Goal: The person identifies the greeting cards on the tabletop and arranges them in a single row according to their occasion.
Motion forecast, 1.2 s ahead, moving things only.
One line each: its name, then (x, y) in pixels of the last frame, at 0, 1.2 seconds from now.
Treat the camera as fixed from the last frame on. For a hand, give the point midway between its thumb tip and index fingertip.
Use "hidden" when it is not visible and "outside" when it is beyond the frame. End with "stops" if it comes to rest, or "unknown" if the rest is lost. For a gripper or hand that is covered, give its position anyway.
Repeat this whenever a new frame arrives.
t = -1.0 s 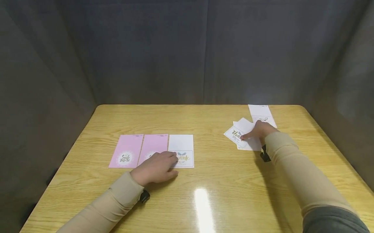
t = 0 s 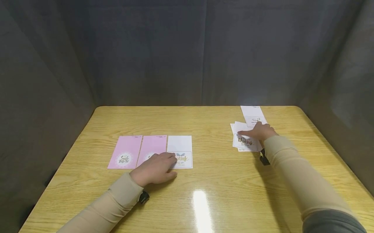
white "Thank you" card with blue leaves: (247, 137) (256, 140)
right hand: (246, 129) (260, 128)

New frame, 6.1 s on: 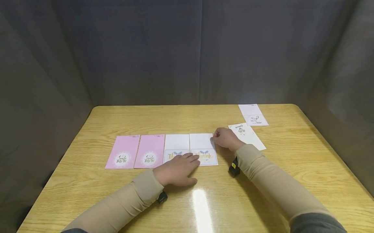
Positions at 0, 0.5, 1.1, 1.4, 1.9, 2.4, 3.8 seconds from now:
cream card with gold diamond: (247, 137) (247, 137) (247, 137) (247, 137) (247, 140) (248, 139) (244, 129)
right hand: (213, 138) (213, 137) (242, 127) (245, 132) (246, 135) (245, 134) (250, 116)

